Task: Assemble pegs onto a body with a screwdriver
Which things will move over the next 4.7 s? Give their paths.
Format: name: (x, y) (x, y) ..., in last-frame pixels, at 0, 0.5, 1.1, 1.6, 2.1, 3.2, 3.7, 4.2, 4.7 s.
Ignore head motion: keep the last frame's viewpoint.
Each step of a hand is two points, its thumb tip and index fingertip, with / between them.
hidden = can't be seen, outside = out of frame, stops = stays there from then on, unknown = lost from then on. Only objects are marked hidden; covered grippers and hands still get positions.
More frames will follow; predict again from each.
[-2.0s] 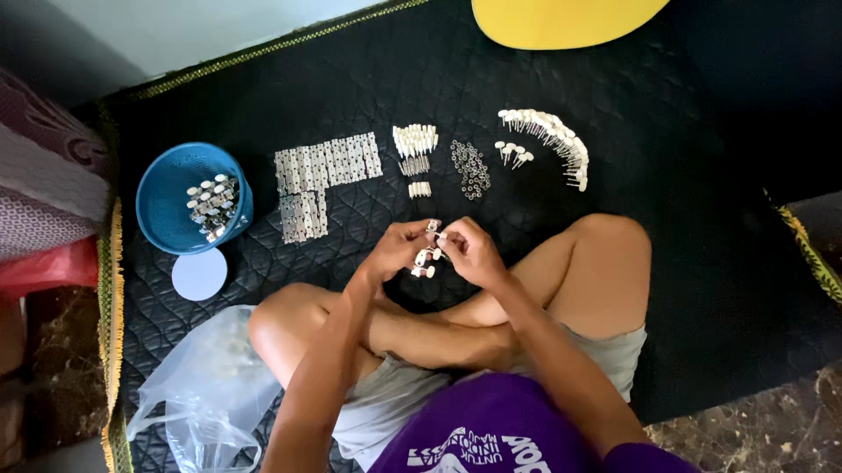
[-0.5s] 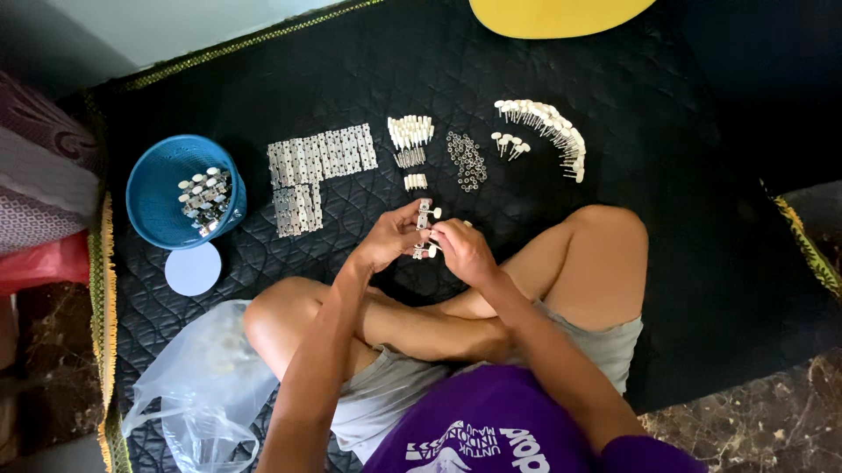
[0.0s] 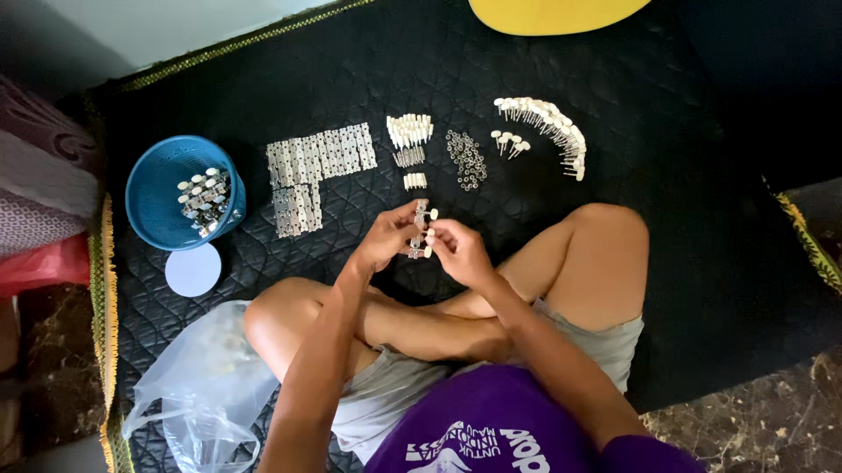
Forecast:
left hand: (423, 225)/(421, 200) (424, 225)/(420, 200) (423, 222)/(417, 199) (429, 237)/(416, 190) (427, 239)/(424, 193) (418, 218)/(411, 194) (432, 237)/(430, 214) (411, 208)/(408, 202) (404, 200)/(409, 196)
right hand: (428, 238)/(428, 225) (431, 239)/(430, 230) (438, 241)/(436, 240) (428, 242)/(426, 235) (430, 237)/(434, 247) (433, 234)/(428, 238) (438, 222)/(434, 217) (425, 240)/(426, 230) (443, 224)/(434, 220)

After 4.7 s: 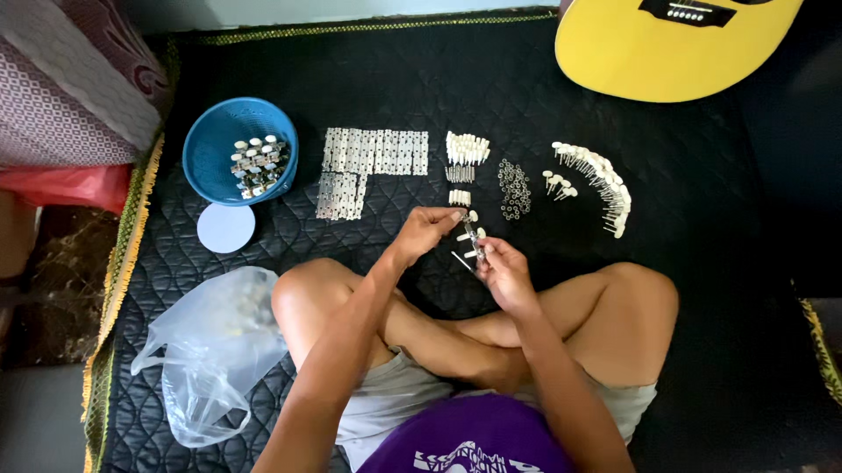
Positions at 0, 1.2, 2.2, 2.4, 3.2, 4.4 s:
assembled three-peg guitar tuner: (471, 239) (477, 235) (428, 157) (297, 120) (245, 169) (254, 159)
left hand: (456, 214)/(460, 211) (471, 233)/(474, 230) (407, 159)/(428, 165) (404, 182)/(424, 187) (394, 156)/(422, 159) (389, 153)/(390, 170)
right hand: (486, 245)/(478, 240) (486, 243)/(477, 239) (433, 171)/(431, 152) (325, 138)/(313, 110) (262, 174)/(252, 162) (364, 205)/(350, 195)

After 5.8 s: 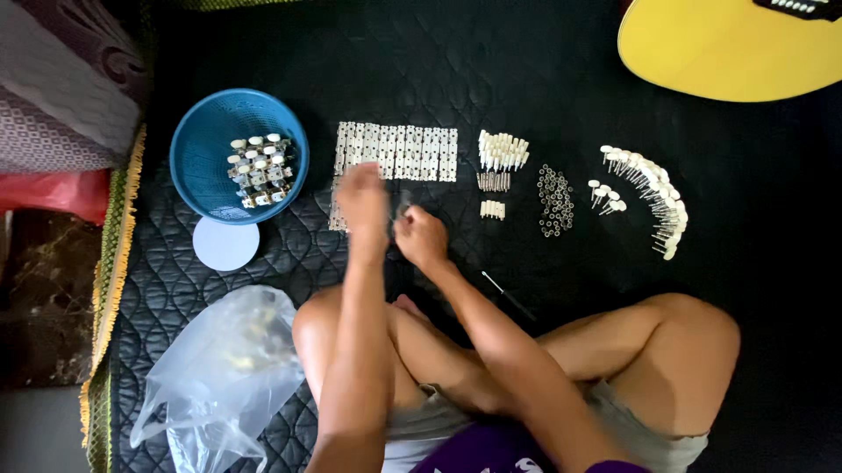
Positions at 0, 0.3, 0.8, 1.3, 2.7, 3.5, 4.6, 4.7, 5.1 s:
metal tuner base plate: (399, 213) (487, 235) (496, 272) (474, 254) (490, 259) (499, 257) stops
tuning peg with white knob: (614, 208) (614, 208) (614, 208) (614, 208) (616, 233) (515, 266) stops
left hand: (377, 176)/(379, 166) (481, 231)/(481, 236) (499, 269)/(504, 269) (475, 256)/(480, 249) (490, 258)/(499, 251) (491, 257)/(503, 266) stops
right hand: (401, 221)/(407, 219) (486, 257)/(490, 262) (534, 306)/(531, 301) (632, 215)/(638, 204) (612, 234)/(621, 227) (511, 268)/(517, 262) stops

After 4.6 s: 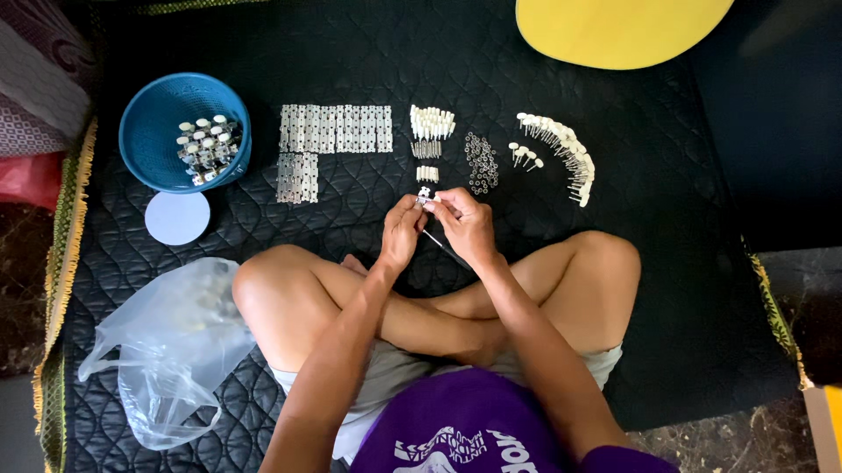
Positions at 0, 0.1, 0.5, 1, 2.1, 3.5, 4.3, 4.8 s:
metal tuner base plate: (422, 202) (423, 203) (424, 204) (419, 205) (411, 214) (419, 212) (418, 212) (403, 190)
tuning peg with white knob: (432, 201) (432, 201) (432, 201) (426, 205) (421, 215) (433, 216) (427, 215) (416, 185)
left hand: (418, 205)/(426, 218) (419, 205)/(427, 217) (420, 207)/(429, 217) (411, 200)/(426, 216) (403, 210)/(413, 225) (412, 206)/(418, 224) (412, 206)/(418, 223) (402, 192)/(417, 197)
right hand: (429, 203)/(436, 195) (430, 203)/(435, 195) (429, 204)/(435, 195) (430, 203)/(424, 197) (424, 216)/(415, 215) (428, 218)/(433, 213) (429, 217)/(430, 219) (445, 182)/(445, 173)

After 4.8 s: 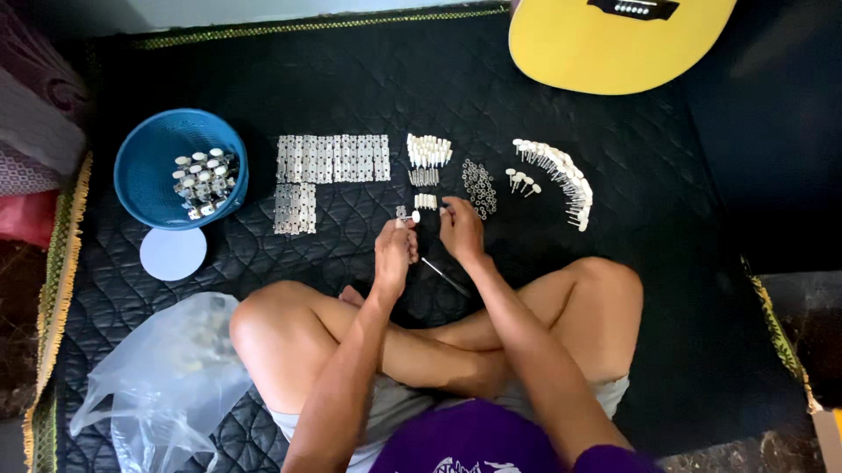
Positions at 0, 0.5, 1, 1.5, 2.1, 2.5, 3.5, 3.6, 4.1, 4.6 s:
metal tuner base plate: (401, 221) (402, 218) (422, 230) (436, 249) stops
tuning peg with white knob: (414, 217) (414, 214) (434, 231) (445, 254) stops
short white roller post: (435, 202) (431, 203) (446, 234) (444, 248) hidden hidden hidden hidden hidden hidden
left hand: (401, 224)/(415, 228) (403, 225)/(413, 220) (419, 236)/(429, 237) (433, 255)/(437, 253) (435, 257)/(439, 257) (435, 261)/(434, 252) (433, 262)/(441, 257) (435, 262)/(442, 256) stops
right hand: (443, 211)/(443, 201) (430, 210)/(430, 198) (445, 236)/(450, 227) (440, 248)/(438, 239) (440, 247)/(436, 243) (439, 253)/(434, 243) (440, 257)/(434, 254) (440, 258)/(434, 255) (503, 223)/(500, 218) (486, 221)/(488, 219)

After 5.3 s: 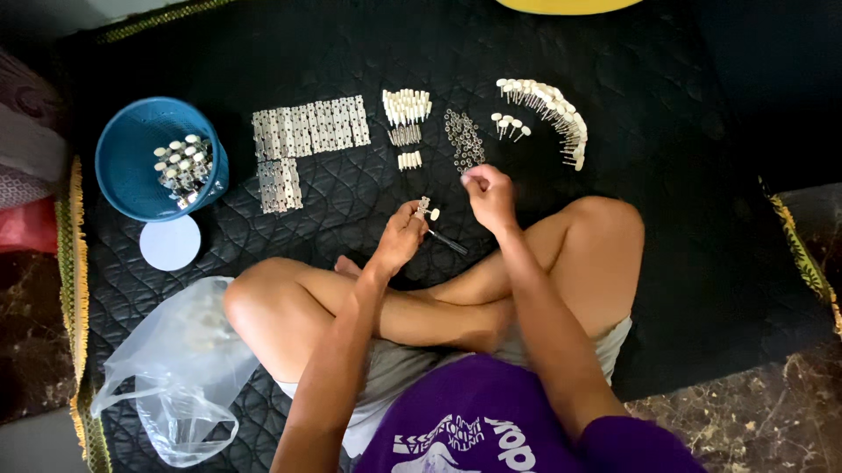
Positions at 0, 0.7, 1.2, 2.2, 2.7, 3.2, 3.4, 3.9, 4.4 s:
black-handled screwdriver: (445, 240) (445, 240) (445, 240) (445, 240) (445, 240) (453, 194) (440, 174) (416, 184) (415, 185)
metal tuner base plate: (421, 212) (419, 211) (419, 210) (420, 216) (416, 209) (409, 199) stops
tuning peg with white knob: (433, 214) (429, 216) (431, 216) (432, 220) (428, 212) (421, 202) stops
small metal gear: (466, 176) (420, 207) (421, 205) (422, 211) (417, 207) (409, 198) stops
left hand: (420, 216)/(430, 208) (414, 213)/(423, 203) (416, 215)/(423, 204) (420, 219)/(431, 217) (413, 218)/(424, 211) (406, 208)/(417, 200) (409, 205)/(418, 198) (403, 207)/(413, 199) (405, 212)/(417, 201)
right hand: (464, 178)/(465, 173) (426, 206)/(419, 204) (426, 208)/(420, 201) (427, 208)/(424, 202) (455, 212)/(452, 211) (461, 207)/(461, 198) (459, 174)/(443, 168) (426, 177)/(427, 184) (426, 178)/(427, 189)

